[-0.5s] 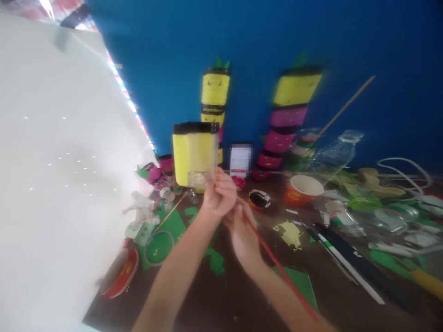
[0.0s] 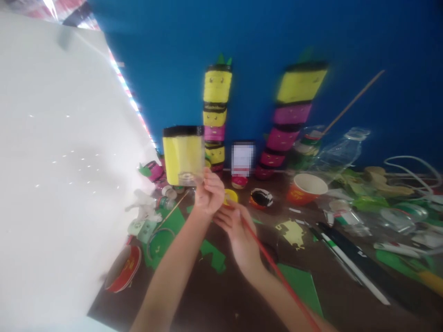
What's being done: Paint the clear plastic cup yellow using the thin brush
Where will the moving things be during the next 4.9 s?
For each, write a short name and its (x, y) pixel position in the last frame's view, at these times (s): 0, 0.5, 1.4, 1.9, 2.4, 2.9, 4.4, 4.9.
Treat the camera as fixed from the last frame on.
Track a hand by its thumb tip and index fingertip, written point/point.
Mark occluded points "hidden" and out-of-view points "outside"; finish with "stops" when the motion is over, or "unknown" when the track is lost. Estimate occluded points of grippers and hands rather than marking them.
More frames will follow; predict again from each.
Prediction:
plastic cup partly painted yellow with black rim: (184, 157) (190, 165) (218, 199) (219, 201) (219, 201) (221, 202) (217, 198) (213, 193)
thin red paintbrush: (270, 260) (283, 255) (272, 245) (275, 248) (274, 249) (276, 249) (266, 253) (266, 256)
left hand: (202, 168)/(205, 165) (200, 179)/(201, 174) (224, 209)/(221, 196) (224, 210)/(220, 195) (225, 211)/(221, 196) (224, 211)/(221, 196) (223, 212)/(218, 196) (220, 210)/(215, 199)
right hand: (237, 209)/(225, 204) (250, 216)/(239, 205) (255, 230)/(247, 212) (260, 235)/(253, 219) (259, 230)/(250, 218) (262, 233)/(252, 221) (257, 240)/(242, 230) (254, 242)/(239, 233)

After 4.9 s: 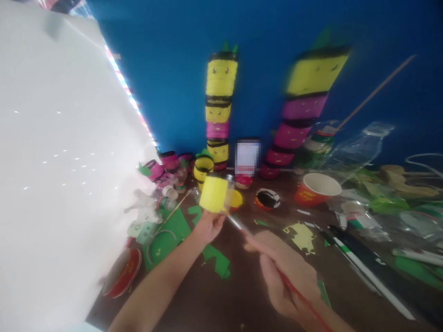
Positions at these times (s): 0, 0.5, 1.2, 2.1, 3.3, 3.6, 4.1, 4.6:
plastic cup partly painted yellow with black rim: (216, 194) (216, 194) (215, 194) (215, 196) (219, 200) stops
thin red paintbrush: (278, 270) (267, 268) (271, 268) (270, 273) (281, 269) (281, 265) (280, 273) (277, 274)
right hand: (263, 252)/(246, 243) (251, 251)/(241, 240) (253, 249)/(243, 239) (258, 249)/(245, 239) (273, 250)/(258, 242) (271, 244)/(257, 234) (268, 246)/(253, 241) (265, 249)/(252, 241)

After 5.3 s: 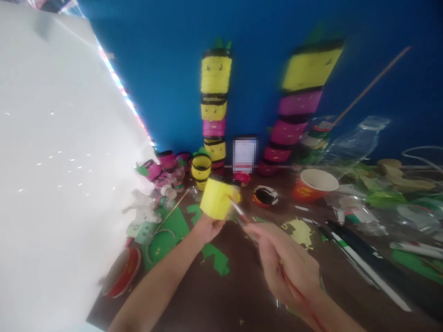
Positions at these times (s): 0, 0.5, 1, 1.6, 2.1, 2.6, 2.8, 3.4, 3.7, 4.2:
plastic cup partly painted yellow with black rim: (219, 198) (220, 199) (224, 203) (224, 202) (219, 199) (218, 199) (217, 198) (212, 195) stops
thin red paintbrush: (274, 258) (275, 264) (286, 262) (281, 262) (269, 275) (285, 260) (277, 262) (268, 273) (264, 265) (264, 265)
right hand: (264, 241)/(250, 233) (266, 245)/(249, 238) (275, 238)/(259, 232) (273, 246)/(257, 240) (263, 255)/(249, 255) (273, 235)/(261, 226) (262, 238)/(251, 230) (255, 245)/(241, 244) (248, 241)/(241, 232) (249, 244)/(240, 237)

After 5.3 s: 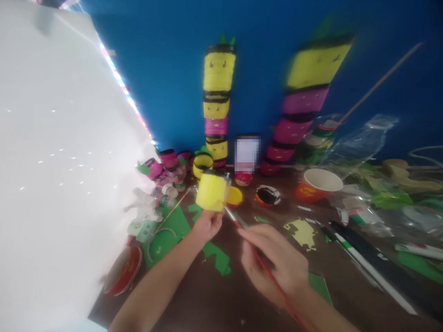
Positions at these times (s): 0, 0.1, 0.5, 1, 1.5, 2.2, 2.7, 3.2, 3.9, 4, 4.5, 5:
thin red paintbrush: (264, 264) (260, 264) (266, 273) (261, 268) (265, 272) (305, 231) (282, 209) (308, 213) (286, 238) (287, 239) (285, 242) (287, 244)
right hand: (250, 246)/(239, 235) (248, 247)/(237, 236) (250, 250)/(239, 246) (250, 247)/(239, 239) (250, 252)/(240, 245) (250, 198)/(247, 196) (241, 198)/(240, 201) (252, 194)/(251, 198) (266, 215)/(258, 209) (266, 215)/(257, 209) (264, 218)/(255, 212) (265, 218)/(256, 211)

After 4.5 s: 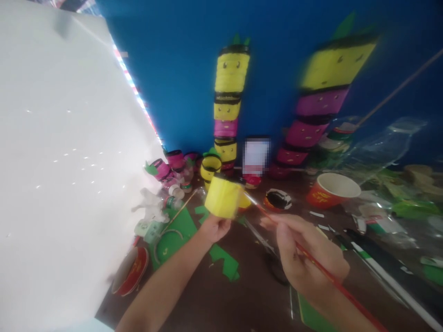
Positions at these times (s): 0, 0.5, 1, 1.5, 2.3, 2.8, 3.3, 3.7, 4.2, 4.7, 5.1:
plastic cup partly painted yellow with black rim: (224, 196) (225, 197) (224, 197) (226, 197) (225, 197) (224, 197) (224, 198) (221, 195) (217, 191) (217, 191) (216, 188)
thin red paintbrush: (305, 252) (307, 254) (305, 254) (309, 257) (309, 257) (305, 256) (309, 259) (302, 259) (298, 271) (293, 272) (326, 224)
left hand: (228, 211)/(222, 197) (228, 210)/(222, 196) (228, 211)/(222, 196) (230, 211)/(223, 196) (230, 213)/(223, 196) (228, 212)/(223, 197) (229, 211)/(223, 197) (227, 213)/(222, 197) (222, 207)/(221, 198) (219, 204)/(219, 199) (218, 204)/(216, 202)
right hand: (280, 225)/(271, 218) (282, 226)/(272, 218) (283, 228)/(273, 222) (284, 229)/(273, 223) (284, 228)/(274, 221) (284, 227)/(274, 222) (284, 228)/(274, 224) (280, 231)/(269, 228) (270, 239)/(258, 238) (268, 242)/(257, 242) (263, 201)/(260, 201)

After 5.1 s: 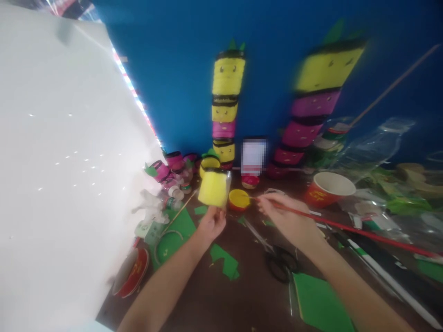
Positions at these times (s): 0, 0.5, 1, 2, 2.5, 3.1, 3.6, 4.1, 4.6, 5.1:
thin red paintbrush: (322, 221) (281, 211) (318, 221) (282, 258) (275, 265) (285, 251) (282, 258) (281, 258) (281, 268) (284, 262)
right hand: (261, 200)/(258, 200) (248, 201)/(246, 206) (277, 198)/(267, 196) (259, 232)/(248, 228) (256, 236)/(244, 232) (264, 229)/(255, 221) (262, 231)/(251, 225) (262, 235)/(249, 228) (263, 241)/(248, 238) (266, 236)/(251, 231)

